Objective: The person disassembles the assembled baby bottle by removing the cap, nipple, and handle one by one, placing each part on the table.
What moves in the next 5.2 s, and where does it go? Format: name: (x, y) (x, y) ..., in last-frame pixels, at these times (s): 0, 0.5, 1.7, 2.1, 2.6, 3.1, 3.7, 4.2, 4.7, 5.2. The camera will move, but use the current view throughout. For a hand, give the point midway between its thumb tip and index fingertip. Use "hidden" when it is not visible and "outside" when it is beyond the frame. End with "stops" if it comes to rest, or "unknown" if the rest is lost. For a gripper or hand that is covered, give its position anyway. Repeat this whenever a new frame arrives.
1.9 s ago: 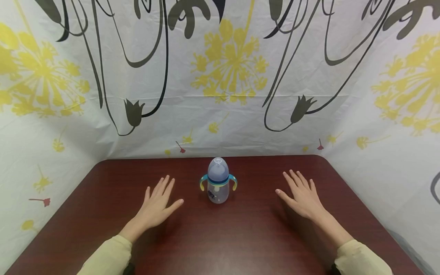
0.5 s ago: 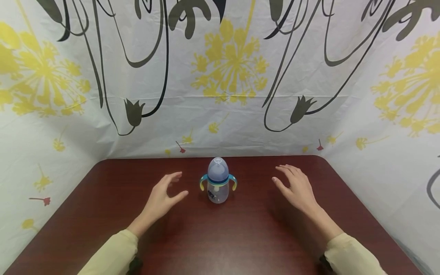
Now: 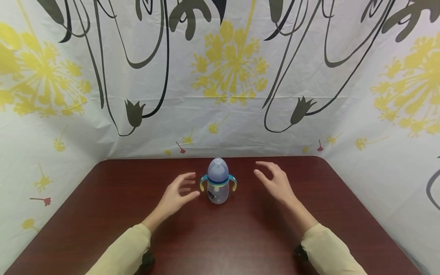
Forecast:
clear baby bottle with teal and yellow handles: (218, 192) (218, 192) (218, 192) (218, 193) (219, 193) (218, 192) (214, 193) (208, 195) (206, 198) (208, 202)
translucent dome bottle cap: (218, 169) (218, 169) (218, 169) (218, 169) (218, 169) (223, 163) (229, 165) (236, 175) (240, 191) (239, 198)
bottle nipple with blue screw ring: (218, 180) (218, 180) (217, 180) (217, 181) (217, 181) (220, 175) (223, 176) (226, 181) (230, 193) (231, 198)
left hand: (201, 183) (205, 181) (215, 184) (215, 187) (215, 187) (216, 183) (216, 188) (211, 193) (211, 199) (212, 203)
right hand: (260, 167) (240, 169) (229, 173) (227, 174) (225, 173) (229, 169) (233, 171) (238, 177) (237, 193) (235, 200)

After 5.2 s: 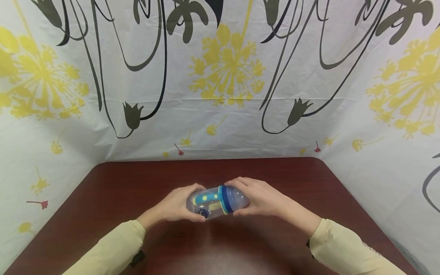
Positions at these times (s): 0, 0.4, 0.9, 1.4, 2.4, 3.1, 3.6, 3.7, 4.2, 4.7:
clear baby bottle with teal and yellow handles: (206, 203) (207, 209) (208, 213) (199, 210) (182, 204) (184, 204) (187, 203) stops
translucent dome bottle cap: (236, 199) (239, 203) (241, 204) (253, 194) (276, 174) (277, 169) (272, 167) (271, 167) (265, 169) (262, 172)
bottle nipple with blue screw ring: (228, 199) (230, 204) (231, 207) (223, 202) (207, 195) (209, 195) (211, 196) (212, 196) (214, 199) (214, 200)
left hand: (210, 204) (210, 210) (211, 214) unknown

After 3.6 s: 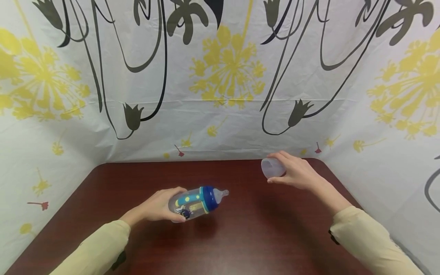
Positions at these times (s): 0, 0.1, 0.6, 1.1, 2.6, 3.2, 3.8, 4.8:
translucent dome bottle cap: (273, 168) (272, 168) (265, 170) (262, 173) (258, 182) (259, 184) (258, 187) (258, 189)
bottle nipple with blue screw ring: (212, 197) (212, 198) (214, 200) (215, 202) (217, 204) (217, 206) hidden (218, 208)
right hand: (272, 170) (270, 170) (265, 172) (262, 175) (259, 183) (260, 186) (259, 189) (260, 191)

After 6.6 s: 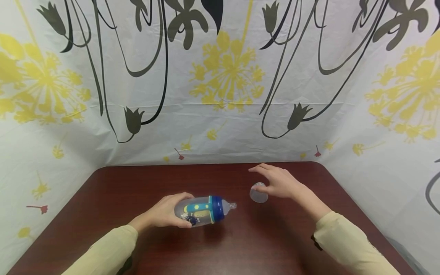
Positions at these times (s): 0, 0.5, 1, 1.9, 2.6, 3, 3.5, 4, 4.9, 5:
clear baby bottle with teal and yellow handles: (193, 212) (194, 211) (195, 210) (198, 211) (200, 211) (200, 210) (201, 209) stops
bottle nipple with blue screw ring: (220, 208) (220, 208) (221, 207) (223, 208) (226, 208) (225, 207) (227, 204) (227, 204) (227, 201) (227, 199)
left hand: (197, 212) (198, 212) (199, 211) (202, 211) (205, 211) (205, 210) stops
right hand: (254, 181) (237, 193) (225, 205) (222, 209) (225, 208) (225, 208) (227, 202) (227, 204) (228, 201) (229, 199)

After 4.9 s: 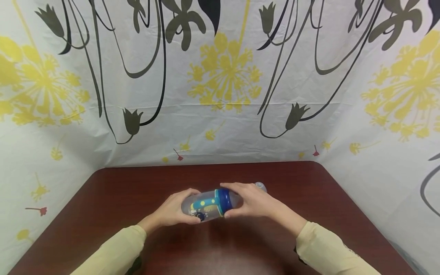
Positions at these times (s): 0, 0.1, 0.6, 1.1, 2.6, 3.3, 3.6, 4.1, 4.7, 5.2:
right hand: (227, 200) (228, 198) (229, 202) (229, 203) (231, 202) (233, 198) (234, 199) (233, 201) (234, 202) (236, 195)

